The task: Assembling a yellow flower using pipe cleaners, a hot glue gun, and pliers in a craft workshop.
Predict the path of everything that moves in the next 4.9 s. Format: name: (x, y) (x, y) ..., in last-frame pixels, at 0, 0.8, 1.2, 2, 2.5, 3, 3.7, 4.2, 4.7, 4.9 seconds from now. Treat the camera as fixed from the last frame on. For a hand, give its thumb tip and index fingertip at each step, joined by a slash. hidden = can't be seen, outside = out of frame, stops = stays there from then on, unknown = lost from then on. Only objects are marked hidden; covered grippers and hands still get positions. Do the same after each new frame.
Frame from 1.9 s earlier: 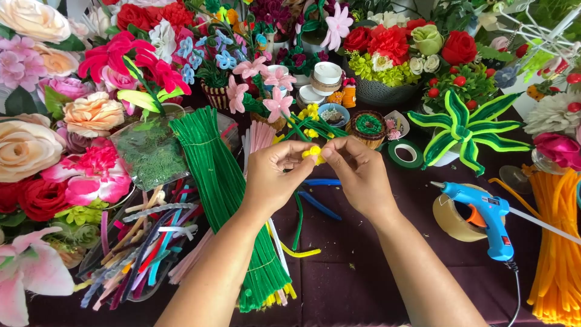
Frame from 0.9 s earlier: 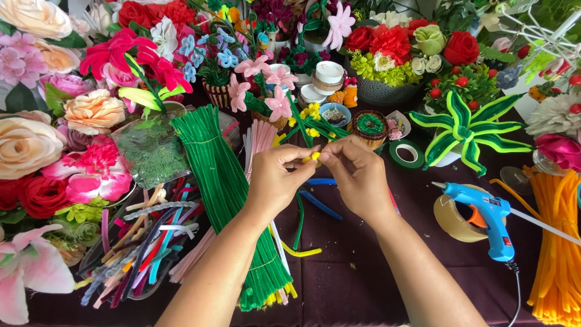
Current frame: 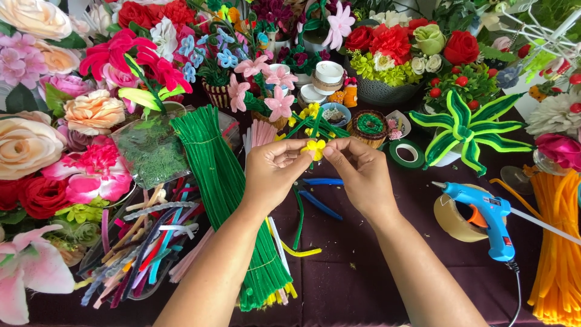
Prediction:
yellow pipe cleaner flower with green stem: (314, 149) (316, 151) (319, 148) (314, 149) (316, 153) (316, 153) (319, 153) (330, 144) (319, 155) (312, 145)
left hand: (313, 154)/(313, 141) (315, 157)/(316, 141) (313, 154)/(315, 137) (315, 158)/(314, 143) (318, 158)/(315, 144) (316, 160)/(317, 145) (317, 157)/(317, 145) (321, 167)/(316, 137) (322, 160)/(320, 149) (315, 152)/(312, 145)
right hand: (325, 147)/(322, 151) (326, 147)/(323, 150) (333, 144)/(329, 147) (325, 148)/(321, 154) (325, 148)/(323, 152) (324, 151)/(322, 154) (330, 141)/(319, 144) (326, 156)/(317, 149) (314, 167)/(306, 164) (330, 150)/(327, 140)

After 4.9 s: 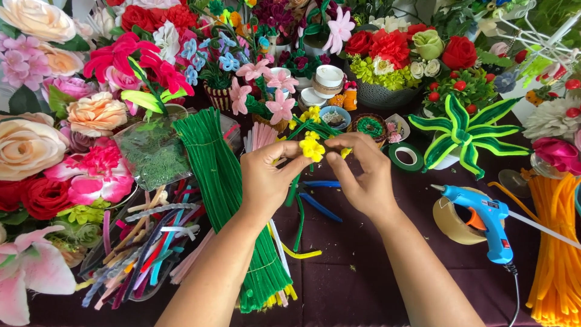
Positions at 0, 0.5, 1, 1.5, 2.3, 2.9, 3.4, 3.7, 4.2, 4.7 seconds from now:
yellow pipe cleaner flower with green stem: (312, 148) (317, 153) (323, 159) (326, 177) (326, 171) (330, 174) (319, 159) (319, 158) (320, 154) (322, 149)
left hand: (315, 155)/(313, 148) (315, 160)/(310, 156) (318, 162)/(316, 159) (320, 174)/(324, 170) (319, 172)/(323, 168) (323, 175)/(328, 171) (317, 162)/(316, 154) (317, 162)/(314, 154) (319, 160)/(318, 153) (320, 155)/(324, 152)
right hand: (330, 152)/(327, 143) (328, 154)/(327, 158) (317, 167)/(318, 152) (317, 183)/(311, 172) (319, 180)/(317, 163) (323, 180)/(319, 168) (313, 175)/(307, 163) (319, 165)/(315, 164) (325, 159)/(326, 156) (328, 155)/(330, 149)

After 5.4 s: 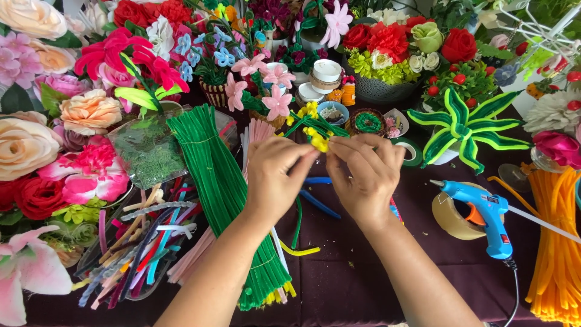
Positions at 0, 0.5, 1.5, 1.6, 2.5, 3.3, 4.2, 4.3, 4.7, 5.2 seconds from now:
yellow pipe cleaner flower with green stem: (319, 143) (323, 152) (281, 126) (281, 126) (313, 169) stops
white pipe cleaner: (278, 246) (278, 246) (275, 245) (276, 245) (303, 175) (314, 156) (314, 154) stops
left hand: (316, 151)/(316, 153) (315, 154)/(316, 150) (291, 132)/(290, 124) (292, 132)/(290, 122) (305, 153)/(299, 170) (304, 159)/(310, 158) (303, 157)/(310, 158) (304, 158)/(310, 157) (304, 156)/(309, 156) (310, 158)/(315, 156)
right hand: (335, 145)/(328, 149) (314, 163)/(309, 155) (280, 224)/(272, 222) (278, 227)/(270, 223) (327, 158)/(323, 156) (330, 143)/(329, 144) (329, 143)/(328, 142) (329, 144)/(330, 147) (332, 141)/(330, 137) (327, 144)/(319, 148)

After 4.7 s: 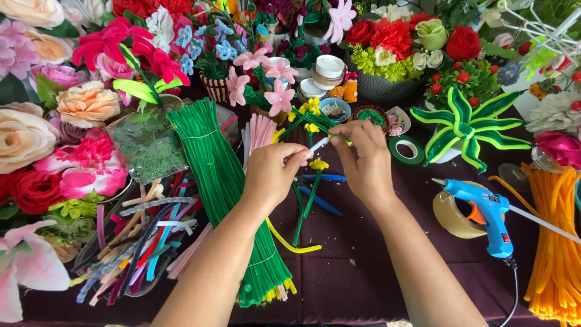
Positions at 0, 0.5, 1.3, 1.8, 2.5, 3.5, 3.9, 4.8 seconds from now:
white pipe cleaner: (317, 146) (320, 146) (316, 146) (316, 150) (317, 149) (307, 138) (304, 135) (285, 140)
blue-handled pliers: (312, 187) (312, 187) (312, 187) (312, 187) (312, 187) (312, 187) (312, 187) (314, 150)
left hand: (307, 152)/(312, 152) (312, 154)/(318, 152) (310, 150)/(317, 150) (309, 152)/(316, 151) (310, 152)/(318, 150) (301, 144)/(308, 140) (299, 142)/(304, 135) (285, 129)/(289, 123)
right hand: (335, 137)/(333, 133) (329, 140)/(321, 144) (324, 141)/(320, 143) (324, 144)/(323, 147) (327, 144)/(323, 150) (320, 178)/(323, 174) (343, 174)/(348, 181) (313, 163)/(317, 144)

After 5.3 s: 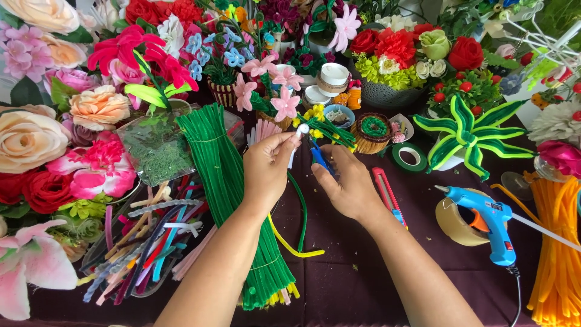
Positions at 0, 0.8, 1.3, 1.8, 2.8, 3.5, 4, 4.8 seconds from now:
yellow pipe cleaner flower with green stem: hidden hidden hidden (341, 153) (341, 153) (335, 158) (327, 150) (312, 148)
white pipe cleaner: (294, 150) (294, 159) (294, 169) (290, 182) stops
small white pipe cleaner coil: hidden hidden hidden (291, 140) (314, 167) (325, 197) stops
blue-handled pliers: (318, 156) (318, 162) (317, 168) (299, 191) (310, 203) stops
left hand: (293, 138)/(300, 133) (296, 134)/(294, 120) (299, 145)/(296, 146) (286, 135)/(288, 132) (317, 156)/(312, 148) (318, 162)/(318, 153) (330, 168)/(326, 155) (320, 160)/(321, 150)
right hand: (314, 166)/(320, 153) (314, 170)/(319, 156) (318, 177)/(321, 163) (293, 205)/(310, 181) (316, 161)/(311, 164) (357, 180)/(357, 185) (335, 185)/(330, 185) (492, 228)/(500, 239)

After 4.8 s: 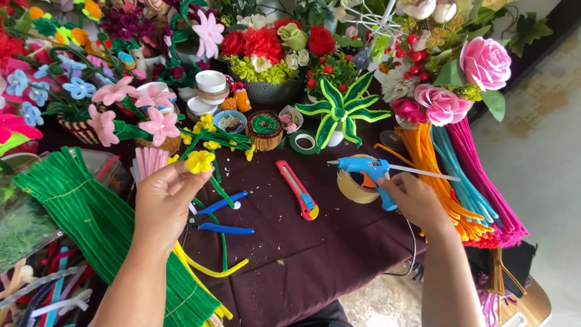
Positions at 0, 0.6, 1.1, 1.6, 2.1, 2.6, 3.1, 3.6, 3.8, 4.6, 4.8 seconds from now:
yellow pipe cleaner flower with green stem: (200, 162) (223, 173) (221, 167) stops
blue hot glue gun: (370, 172) (383, 173) (298, 184) (279, 190) stops
left hand: (209, 172)/(207, 161) (222, 181)/(222, 171) (205, 172)/(211, 160) stops
right hand: (378, 181)/(388, 187) (389, 192)/(375, 193) (296, 202)/(291, 179) (275, 213)/(276, 182) (277, 212)/(277, 187) (279, 211)/(281, 184) stops

